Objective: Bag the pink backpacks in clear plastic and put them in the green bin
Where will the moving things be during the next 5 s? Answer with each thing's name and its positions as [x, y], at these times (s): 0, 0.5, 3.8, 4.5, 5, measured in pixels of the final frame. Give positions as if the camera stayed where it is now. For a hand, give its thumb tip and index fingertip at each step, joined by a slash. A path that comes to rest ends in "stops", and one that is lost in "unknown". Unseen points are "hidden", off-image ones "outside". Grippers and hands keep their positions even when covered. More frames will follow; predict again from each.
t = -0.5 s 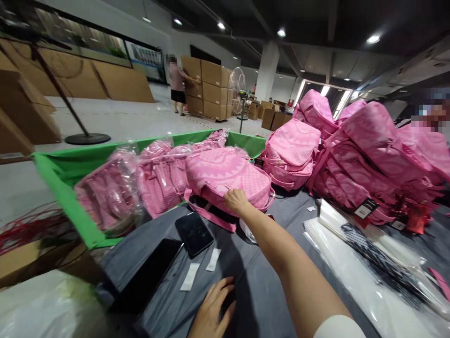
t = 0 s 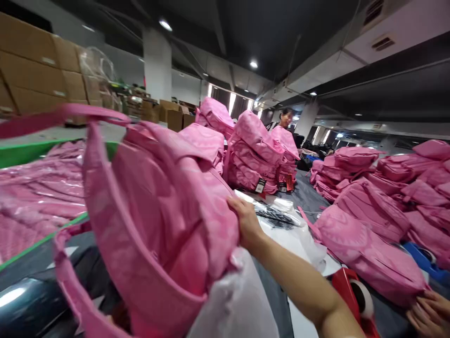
pink backpack: [169, 225] [221, 322] [210, 313] [212, 307] [217, 288]
right hand: [223, 196]/[221, 206] [280, 324]/[284, 332] [170, 241]/[160, 239] [250, 285]/[244, 286] [255, 212]/[258, 213]

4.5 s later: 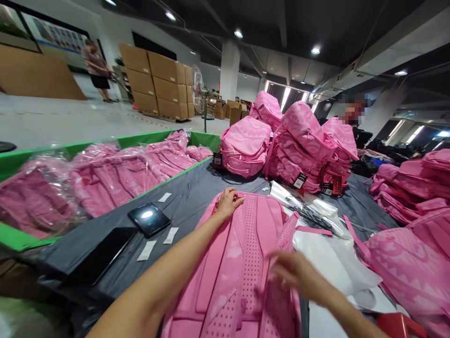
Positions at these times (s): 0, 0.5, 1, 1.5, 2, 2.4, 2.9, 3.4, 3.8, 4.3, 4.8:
pink backpack: [238, 272] [243, 259] [238, 260] [242, 277] [236, 273] [240, 256] [230, 261] [230, 261] [230, 289] [232, 281] [238, 266]
left hand: [243, 200]/[240, 197] [280, 221]/[285, 215] [281, 220]/[284, 217] [277, 215]/[285, 216] unknown
right hand: [270, 268]/[265, 266] [288, 203]/[291, 207] [295, 223]/[300, 226] [314, 209]/[319, 207] [261, 205]/[266, 199] [260, 211]/[264, 199] [252, 212]/[256, 201] [253, 214]/[256, 202] [259, 232]/[259, 225] [251, 218]/[259, 211] [274, 215]/[269, 207]

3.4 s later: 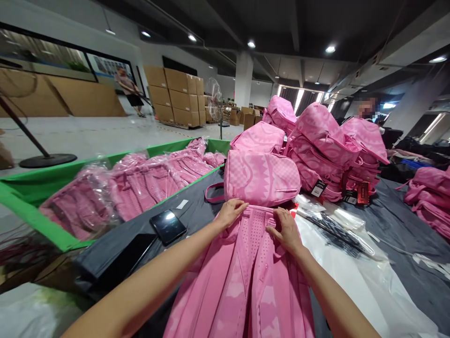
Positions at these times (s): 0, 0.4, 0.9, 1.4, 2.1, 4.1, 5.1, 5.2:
pink backpack: [243, 280] [242, 314] [245, 303] [251, 285] [256, 284] hidden [255, 283] [256, 282]
left hand: [246, 206]/[245, 210] [244, 242]/[247, 230] [264, 234]/[261, 216] [270, 256]/[268, 230] [277, 248]/[275, 227] unknown
right hand: [267, 227]/[270, 214] [274, 247]/[273, 240] [265, 230]/[273, 223] [290, 228]/[285, 218] [288, 233]/[287, 224] unknown

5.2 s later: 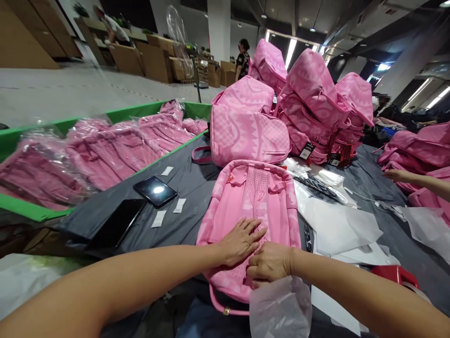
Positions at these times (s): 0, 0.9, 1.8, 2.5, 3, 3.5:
pink backpack: [250, 227] [248, 261] [252, 226] stops
clear plastic bag: hidden hidden hidden [323, 210] [325, 190] [327, 162]
left hand: [259, 244]/[266, 231] [267, 280]/[269, 256] [261, 221]/[263, 204] stops

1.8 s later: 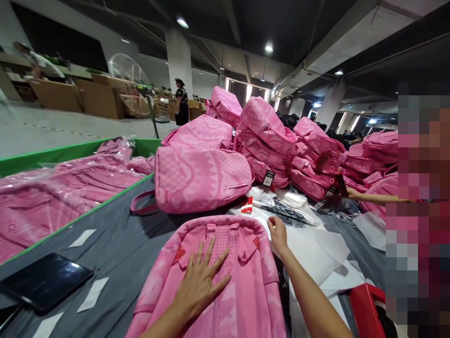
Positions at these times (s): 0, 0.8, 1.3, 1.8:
clear plastic bag: hidden [293, 237] [289, 217] [283, 192]
right hand: [266, 224]/[263, 225] [281, 196]/[286, 201] unknown

